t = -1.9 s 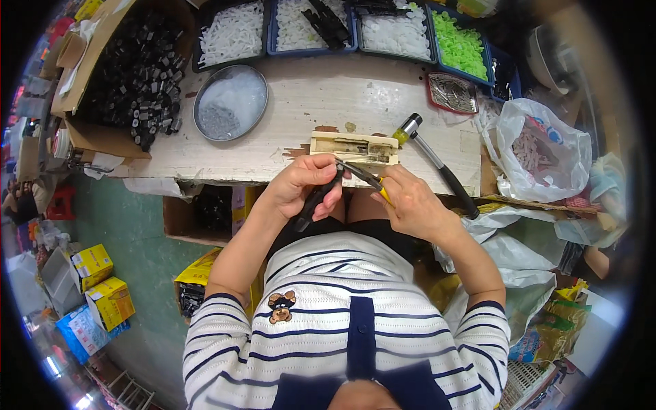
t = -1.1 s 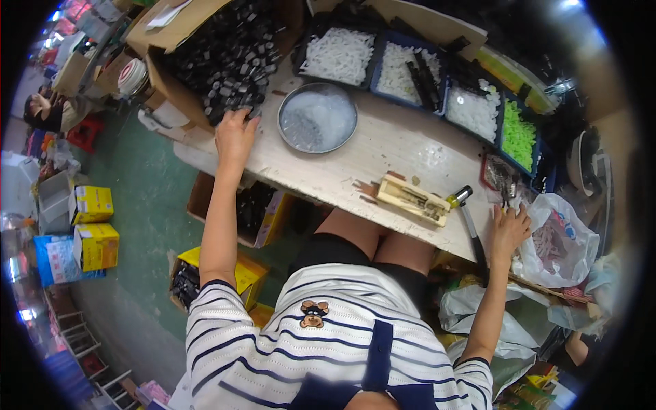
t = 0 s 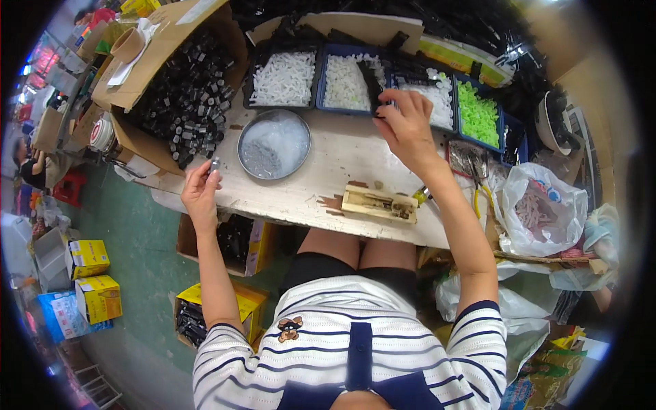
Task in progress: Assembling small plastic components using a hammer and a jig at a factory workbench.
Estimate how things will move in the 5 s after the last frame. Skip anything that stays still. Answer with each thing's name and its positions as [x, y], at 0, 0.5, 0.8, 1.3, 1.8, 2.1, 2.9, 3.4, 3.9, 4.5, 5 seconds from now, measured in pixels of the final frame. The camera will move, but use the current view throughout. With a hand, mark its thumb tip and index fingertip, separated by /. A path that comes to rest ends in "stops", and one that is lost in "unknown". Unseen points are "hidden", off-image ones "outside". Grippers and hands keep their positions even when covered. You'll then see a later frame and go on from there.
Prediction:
black plastic housing half: [376, 96] [369, 198] [377, 200] [375, 202] [370, 201] [385, 203] stops
small grey cap: [214, 164] [321, 187] [338, 190] [363, 199] stops
small white plastic disc: hidden hidden hidden hidden hidden hidden hidden [357, 110] [369, 179] [376, 186] [374, 189]
left hand: [216, 173]/[212, 163] [313, 195]/[311, 183] [329, 197]/[329, 184] [353, 202]/[357, 194] [351, 194]/[351, 189] [354, 182]/[351, 165] [351, 83]/[349, 71] [353, 108]/[355, 98] [361, 174]/[364, 166] [365, 184]/[370, 178] [366, 194]/[370, 181]
right hand: [384, 124]/[383, 118] [364, 213]/[363, 194] [356, 220]/[354, 196] [375, 207]/[373, 197] [376, 200]/[374, 194] [448, 167]/[447, 161] [461, 159]/[459, 156] [459, 160]/[459, 156] [422, 178]/[421, 174] [388, 187]/[391, 185] [379, 188]/[381, 183]

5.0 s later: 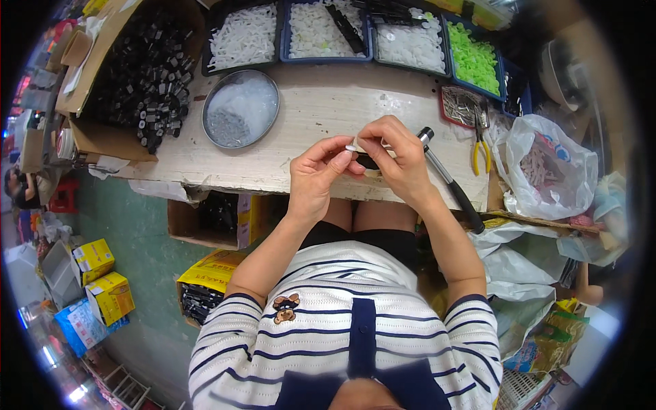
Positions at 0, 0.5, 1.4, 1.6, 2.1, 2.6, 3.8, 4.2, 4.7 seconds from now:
small white plastic disc: [355, 147] [353, 152] [352, 160] [352, 160] [352, 160] hidden hidden hidden hidden
small white plastic gear: hidden hidden hidden hidden hidden [374, 149] [358, 160] [354, 160] [352, 160]
left hand: [345, 153]/[350, 138] [336, 153]/[336, 136] [391, 75]/[388, 66] [390, 53]/[392, 51] [401, 40]/[400, 35] [370, 153]/[376, 141] [356, 175]/[360, 147] [357, 171]/[357, 153] [397, 139]/[400, 124]
right hand: [361, 145]/[363, 139] [363, 154]/[364, 151] [457, 113]/[456, 107] [457, 111]/[453, 104] [459, 107]/[454, 102] [421, 123]/[418, 118] [373, 168]/[372, 162] [372, 171]/[366, 163] [453, 121]/[453, 114]

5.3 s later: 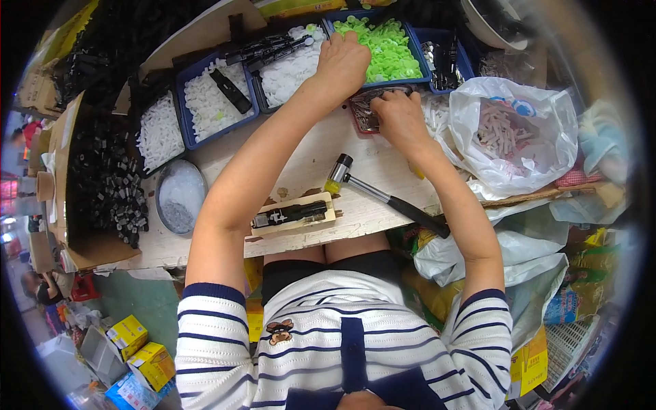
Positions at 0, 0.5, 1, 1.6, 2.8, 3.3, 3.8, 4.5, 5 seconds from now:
small green plastic part: hidden hidden hidden [348, 82] [285, 208] [284, 209] [286, 213] stops
left hand: [353, 68]/[354, 61] [319, 63]/[328, 57] [374, 60]/[374, 56] [339, 78]/[345, 72] [282, 209]/[284, 200] [287, 211]/[285, 204] [289, 217]/[285, 213] [290, 217]/[286, 214] [292, 213]/[289, 204]
right hand: [384, 115]/[379, 112] [390, 105]/[385, 97] [385, 113]/[381, 105] [380, 107]/[379, 99] [294, 195]/[290, 188] [301, 210]/[296, 204] [304, 214]/[302, 208] [306, 209]/[303, 205] [437, 130]/[435, 122]

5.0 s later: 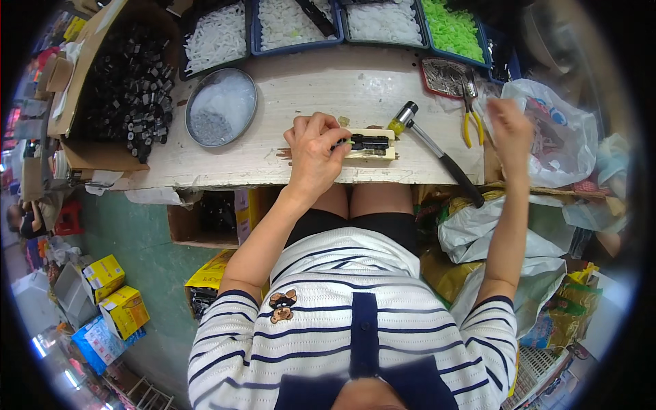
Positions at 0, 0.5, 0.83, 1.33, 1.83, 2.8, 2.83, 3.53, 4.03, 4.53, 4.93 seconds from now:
thin white plastic lever: hidden hidden hidden [206, 28] [226, 131] [289, 122] [296, 124] [349, 144] [362, 141] [356, 143] [355, 143]
pale plastic push rod: hidden hidden hidden hidden hidden [367, 127] [358, 129] [364, 147] [382, 146] [376, 146] [375, 146]
left hand: [345, 149]/[346, 138] [245, 57]/[235, 45] [248, 25]/[241, 18] [208, 26]/[203, 26] [221, 132]/[219, 127] [276, 128]/[276, 117] [283, 128]/[282, 118] [338, 148]/[340, 139] [348, 151]/[346, 131] [349, 152]/[348, 132] [350, 151]/[347, 137]
right hand: [492, 111]/[492, 104] [523, 145]/[526, 135] [523, 140]/[526, 134] [526, 141]/[530, 139] [532, 120]/[534, 111] [387, 137]/[379, 120] [380, 138]/[371, 121] [367, 151]/[358, 143] [392, 149]/[388, 151] [383, 149]/[381, 150] [381, 150]/[382, 150]

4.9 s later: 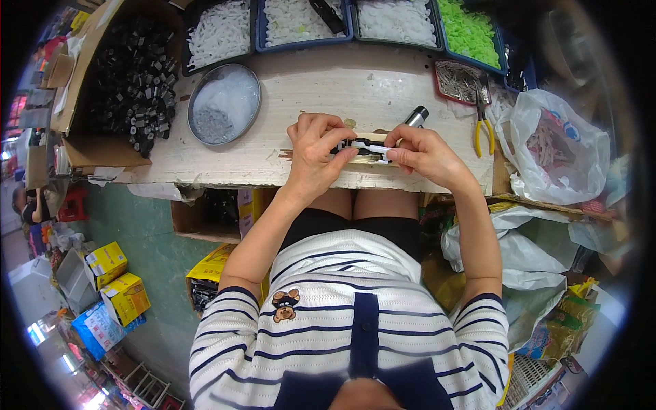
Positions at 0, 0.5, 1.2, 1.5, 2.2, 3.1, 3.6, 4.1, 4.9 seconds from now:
mallet with yellow and black head: [420, 122] [420, 122] [420, 122] [420, 122] [420, 122] [420, 122] [420, 122] [449, 159] [446, 177]
black plastic housing cover: hidden hidden hidden hidden hidden [380, 134] [364, 148] stops
left hand: [354, 153]/[352, 139] [354, 155]/[350, 140] [349, 154]/[346, 151] [348, 156]/[345, 152] [344, 154]/[344, 146] [350, 163]/[357, 132] [334, 155]/[348, 136] [328, 156]/[351, 140] [320, 155]/[359, 146]
right hand: [386, 154]/[388, 153] [387, 149]/[389, 150] [384, 150]/[393, 139] [407, 124]/[411, 122] [524, 63]/[529, 63] [368, 148]/[357, 152] [433, 138]/[423, 135] [436, 144]/[437, 138] [416, 161]/[417, 148]

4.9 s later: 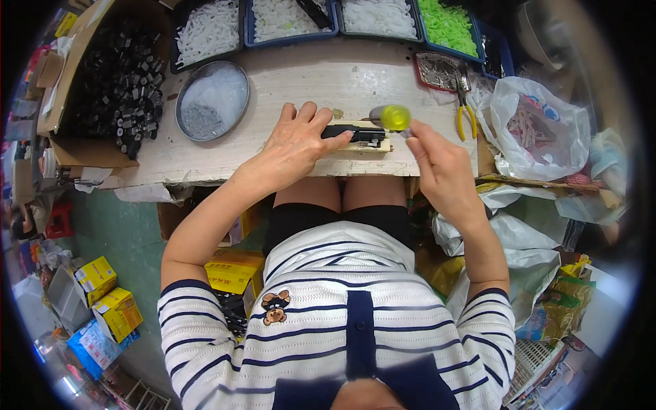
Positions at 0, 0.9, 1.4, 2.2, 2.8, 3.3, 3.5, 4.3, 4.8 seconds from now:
yellow-handled pliers: [463, 104] [463, 104] [463, 104] [463, 104] [456, 118] [367, 149] [361, 160] [455, 107] [419, 75]
mallet with yellow and black head: [436, 154] [397, 157] [394, 112] [435, 135] stops
black plastic housing half: hidden hidden hidden hidden [312, 141] [313, 146] [310, 174] hidden hidden
black plastic housing cover: [348, 133] [347, 134] [337, 136] [358, 135] [314, 136] [315, 144] [310, 172] hidden hidden
left hand: [310, 146]/[347, 135] [313, 142]/[329, 104] [312, 151]/[302, 111] [346, 143]/[359, 120] [317, 116]/[320, 97] [332, 143]/[329, 127] [321, 146]/[323, 137] [170, 163]/[164, 162] [166, 84]/[163, 81]
right hand: [404, 143]/[404, 131] [367, 147]/[366, 137] [350, 102]/[350, 100] [426, 119]/[431, 104] [446, 125]/[452, 127] [368, 168]/[374, 156] [366, 174]/[374, 162] [457, 115]/[470, 118] [441, 100]/[448, 94]

